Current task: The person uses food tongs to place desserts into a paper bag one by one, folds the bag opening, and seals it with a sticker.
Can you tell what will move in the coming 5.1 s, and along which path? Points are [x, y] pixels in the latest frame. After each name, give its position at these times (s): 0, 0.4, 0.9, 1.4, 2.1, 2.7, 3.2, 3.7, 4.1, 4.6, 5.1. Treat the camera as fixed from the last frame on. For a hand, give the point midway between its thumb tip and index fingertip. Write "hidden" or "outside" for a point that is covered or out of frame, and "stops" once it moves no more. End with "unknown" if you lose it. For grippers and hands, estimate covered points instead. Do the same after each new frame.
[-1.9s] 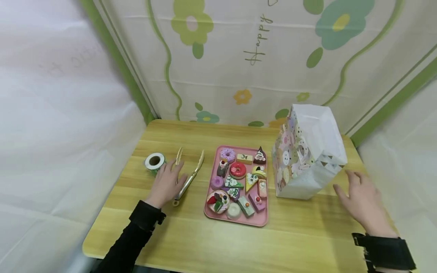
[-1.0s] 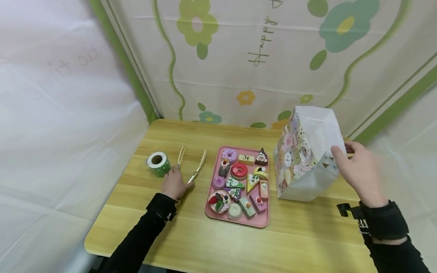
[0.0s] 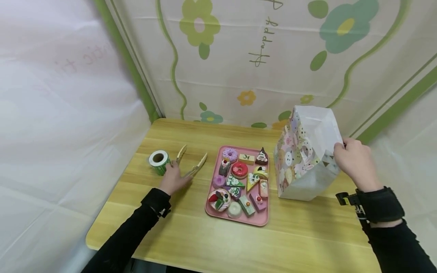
metal food tongs with cream tips: [186, 168] [189, 166] [200, 172] [207, 174] [211, 175] [209, 174] [209, 167] [214, 150] [245, 136] [298, 131] [302, 138]
white patterned paper bag: [307, 156] [307, 156] [307, 156] [308, 156] [309, 157] [309, 157] [312, 162] [308, 166] stops
chocolate cake slice with cherry: [225, 167] [225, 167] [225, 167] [225, 167] [225, 167] [222, 165] [222, 156] [230, 134] [264, 118] [321, 116] [323, 128]
left hand: [182, 169] [185, 168] [193, 175] [203, 179] [207, 182] [207, 181] [204, 173] [208, 156] [237, 143] [288, 136] [294, 143]
right hand: [345, 149] [344, 150] [340, 147] [344, 149] [345, 150] [347, 151] [353, 156] [345, 157] stops

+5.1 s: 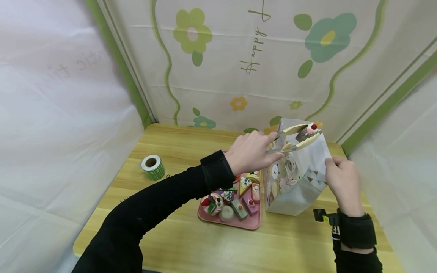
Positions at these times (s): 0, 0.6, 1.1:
chocolate cake slice with cherry: [309, 132] [309, 146] hidden

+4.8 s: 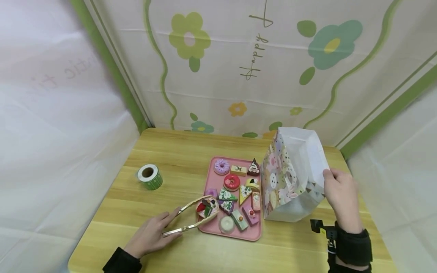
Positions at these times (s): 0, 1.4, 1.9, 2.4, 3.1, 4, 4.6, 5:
metal food tongs with cream tips: [186, 218] [210, 171] [236, 164] [259, 160] [282, 161] [285, 163] [222, 171] [202, 189]
round pink cake with fruit topping: [207, 209] [228, 149] [261, 145] [284, 144] [306, 148] hidden hidden hidden
left hand: [180, 225] [202, 181] [228, 173] [249, 168] [276, 166] [275, 168] [219, 175] [198, 194]

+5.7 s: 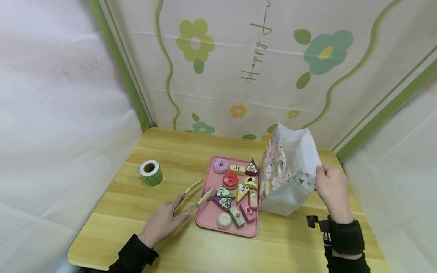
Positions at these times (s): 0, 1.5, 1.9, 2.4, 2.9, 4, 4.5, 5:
metal food tongs with cream tips: [191, 201] [195, 199] [200, 191] [194, 187] [197, 183] [197, 182] [199, 171] [215, 163]
small pink-purple donut: [208, 193] [210, 185] [211, 177] [211, 176] [214, 172] [214, 169] [219, 148] [234, 135]
pink tray: [228, 196] [228, 193] [229, 185] stops
left hand: [186, 207] [189, 204] [194, 196] [188, 191] [192, 187] [190, 187] [194, 177] [208, 172]
right hand: [322, 173] [319, 169] [319, 169] [320, 166] [319, 165] [320, 164] [317, 162] [314, 166]

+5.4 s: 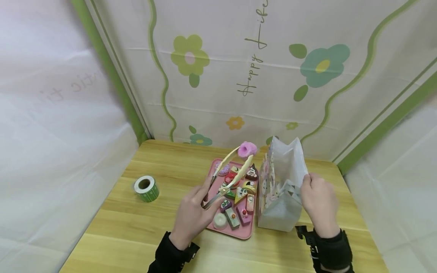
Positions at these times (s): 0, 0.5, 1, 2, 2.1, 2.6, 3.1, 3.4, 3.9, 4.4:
metal food tongs with cream tips: [223, 180] [240, 179] [254, 180] [261, 180] [262, 180] [243, 176] [214, 180] [208, 186] [192, 208] [189, 218]
small pink-purple donut: [247, 149] [266, 152] [279, 154] [286, 155] [283, 163] hidden hidden hidden hidden hidden
left hand: [217, 188] [234, 189] [247, 189] [254, 188] [255, 188] [239, 184] [209, 185] [202, 193] [187, 215] [182, 224]

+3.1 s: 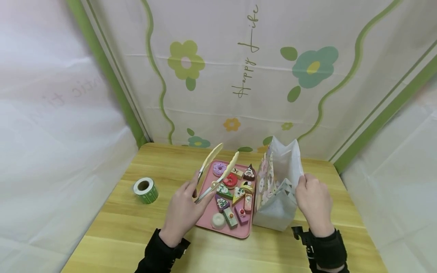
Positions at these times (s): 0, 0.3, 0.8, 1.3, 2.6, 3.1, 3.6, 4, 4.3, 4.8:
metal food tongs with cream tips: [210, 178] [204, 184] [190, 207] [187, 217] [193, 228] [195, 227] [198, 226] [198, 225] [196, 225] [191, 223]
small round white dessert: [218, 221] [218, 221] [218, 221] [218, 221] [218, 221] [218, 221] [219, 219] [219, 216] [217, 216] [214, 212]
left hand: [206, 184] [199, 191] [185, 214] [180, 223] [186, 233] unknown

